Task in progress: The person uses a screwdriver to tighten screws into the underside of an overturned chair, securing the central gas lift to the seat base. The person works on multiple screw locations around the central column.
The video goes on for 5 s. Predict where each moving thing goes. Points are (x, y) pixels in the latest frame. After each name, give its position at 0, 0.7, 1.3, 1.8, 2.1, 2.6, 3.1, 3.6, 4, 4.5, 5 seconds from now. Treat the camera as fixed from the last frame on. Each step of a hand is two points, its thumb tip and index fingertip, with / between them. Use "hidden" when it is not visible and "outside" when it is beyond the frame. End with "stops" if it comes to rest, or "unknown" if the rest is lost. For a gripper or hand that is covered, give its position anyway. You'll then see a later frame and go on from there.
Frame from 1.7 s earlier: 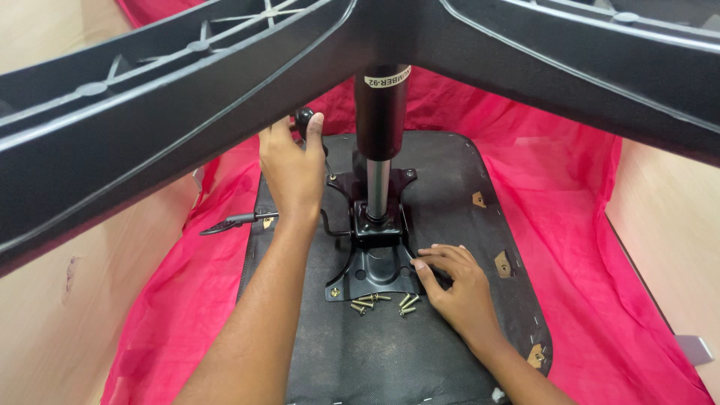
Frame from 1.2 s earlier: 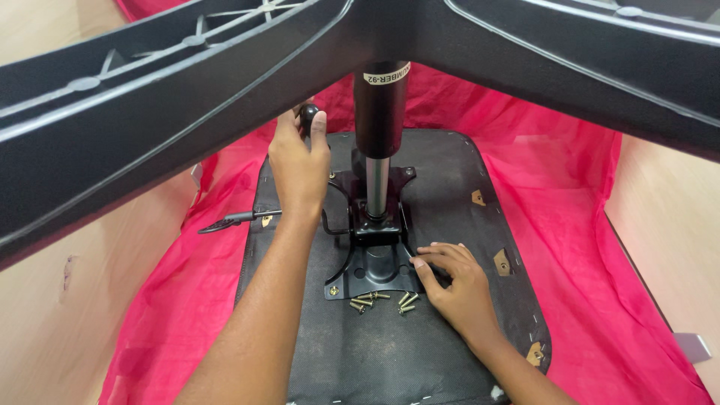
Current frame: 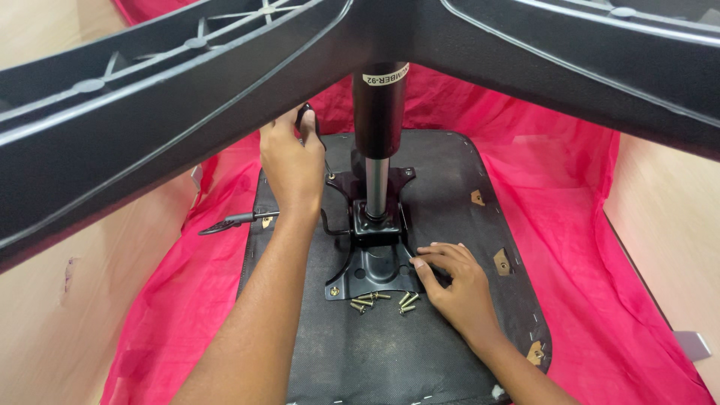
left hand: (311, 112)/(300, 101) (315, 112)/(301, 115) (318, 113)/(303, 112) (318, 113)/(301, 102) (303, 112)/(296, 93) (306, 115)/(294, 109) (313, 116)/(299, 128) (313, 122)/(306, 107) (320, 120)/(309, 118) (322, 118)/(310, 103) (313, 120)/(311, 105)

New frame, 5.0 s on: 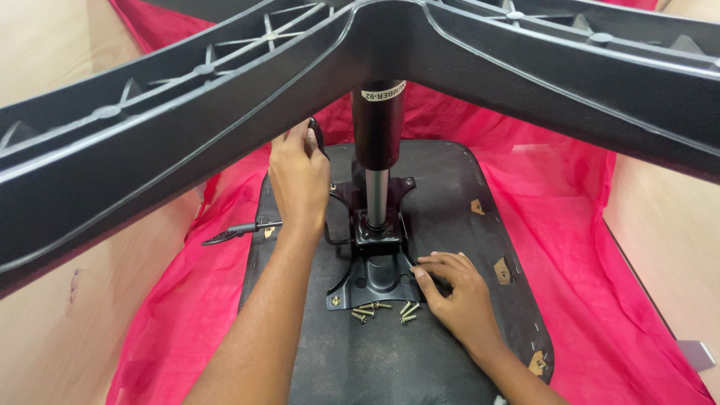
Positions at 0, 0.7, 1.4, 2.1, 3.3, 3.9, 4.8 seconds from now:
left hand: (310, 131)/(308, 116) (316, 128)/(305, 127) (326, 131)/(316, 121) (310, 125)/(304, 124) (319, 127)/(309, 126) (325, 124)/(316, 122) (336, 127)/(316, 119)

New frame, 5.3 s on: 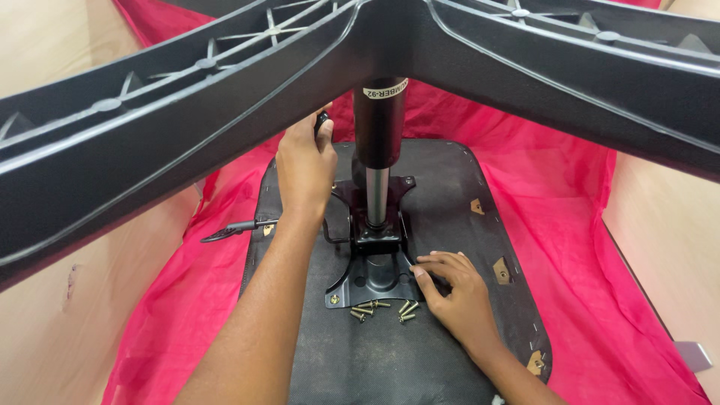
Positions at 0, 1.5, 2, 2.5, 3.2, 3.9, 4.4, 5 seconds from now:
left hand: (330, 120)/(321, 99) (323, 121)/(309, 126) (331, 122)/(316, 114) (324, 119)/(315, 105) (324, 127)/(326, 105) (311, 123)/(308, 122) (317, 127)/(310, 116) (326, 126)/(316, 108)

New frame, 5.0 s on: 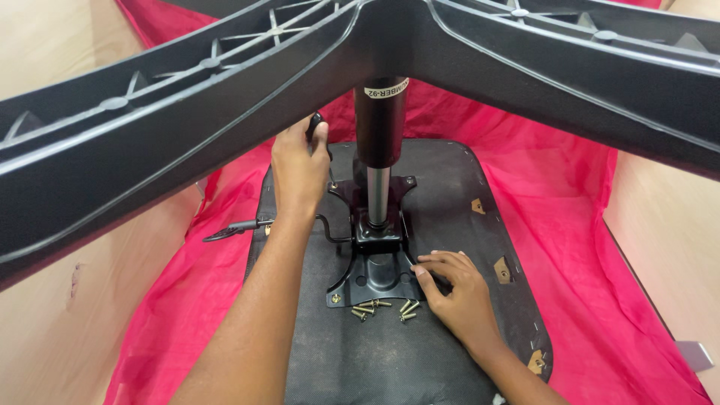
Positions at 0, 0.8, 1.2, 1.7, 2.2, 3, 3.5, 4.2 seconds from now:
left hand: (325, 126)/(315, 108) (335, 119)/(319, 109) (322, 121)/(321, 117) (328, 127)/(312, 130) (336, 124)/(325, 105) (329, 122)/(315, 130) (329, 121)/(317, 106) (333, 122)/(325, 104)

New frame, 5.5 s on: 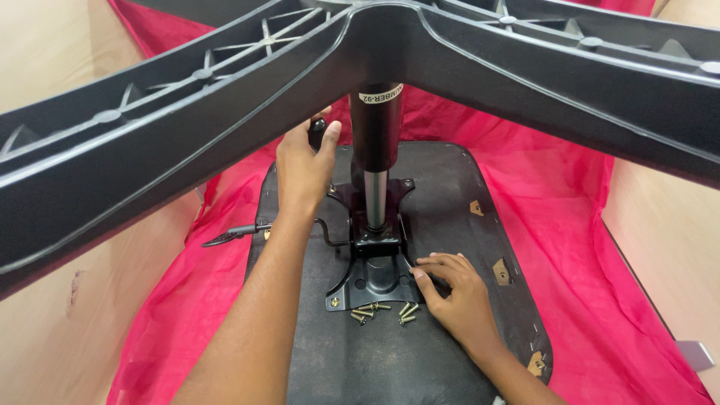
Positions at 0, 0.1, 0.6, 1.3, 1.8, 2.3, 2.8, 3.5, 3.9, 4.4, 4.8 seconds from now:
left hand: (335, 127)/(320, 116) (340, 128)/(322, 116) (315, 120)/(309, 120) (316, 125)/(311, 115) (315, 127)/(308, 123) (328, 124)/(316, 128) (329, 120)/(332, 117) (333, 125)/(324, 107) (338, 131)/(336, 112) (323, 124)/(327, 98) (332, 121)/(327, 106)

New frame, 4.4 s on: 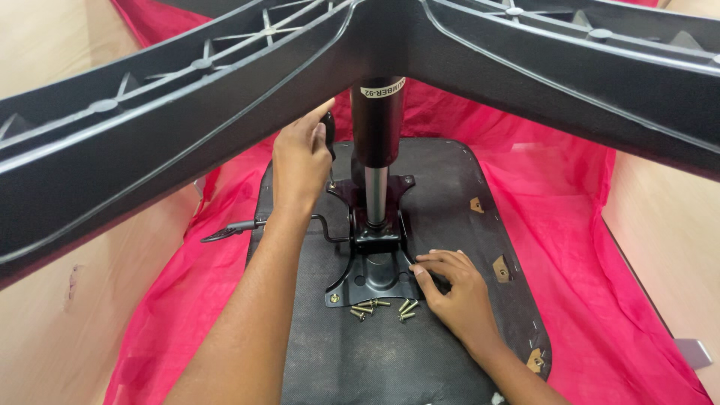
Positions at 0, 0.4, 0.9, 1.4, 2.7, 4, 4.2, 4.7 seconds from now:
black-handled screwdriver: (331, 146) (329, 144) (326, 141) (317, 150) (308, 248) (307, 295) stops
left hand: (323, 119)/(327, 93) (332, 116)/(327, 101) (331, 119)/(320, 105) (310, 121)/(299, 115) (321, 198)/(329, 196) (330, 244)/(332, 245) stops
right hand: (416, 268)/(419, 264) (416, 268)/(419, 264) (417, 267)/(420, 265) (417, 267)/(420, 263) (420, 267)/(418, 259) (357, 328)/(361, 316) (358, 312)/(361, 303) (419, 209)/(418, 205)

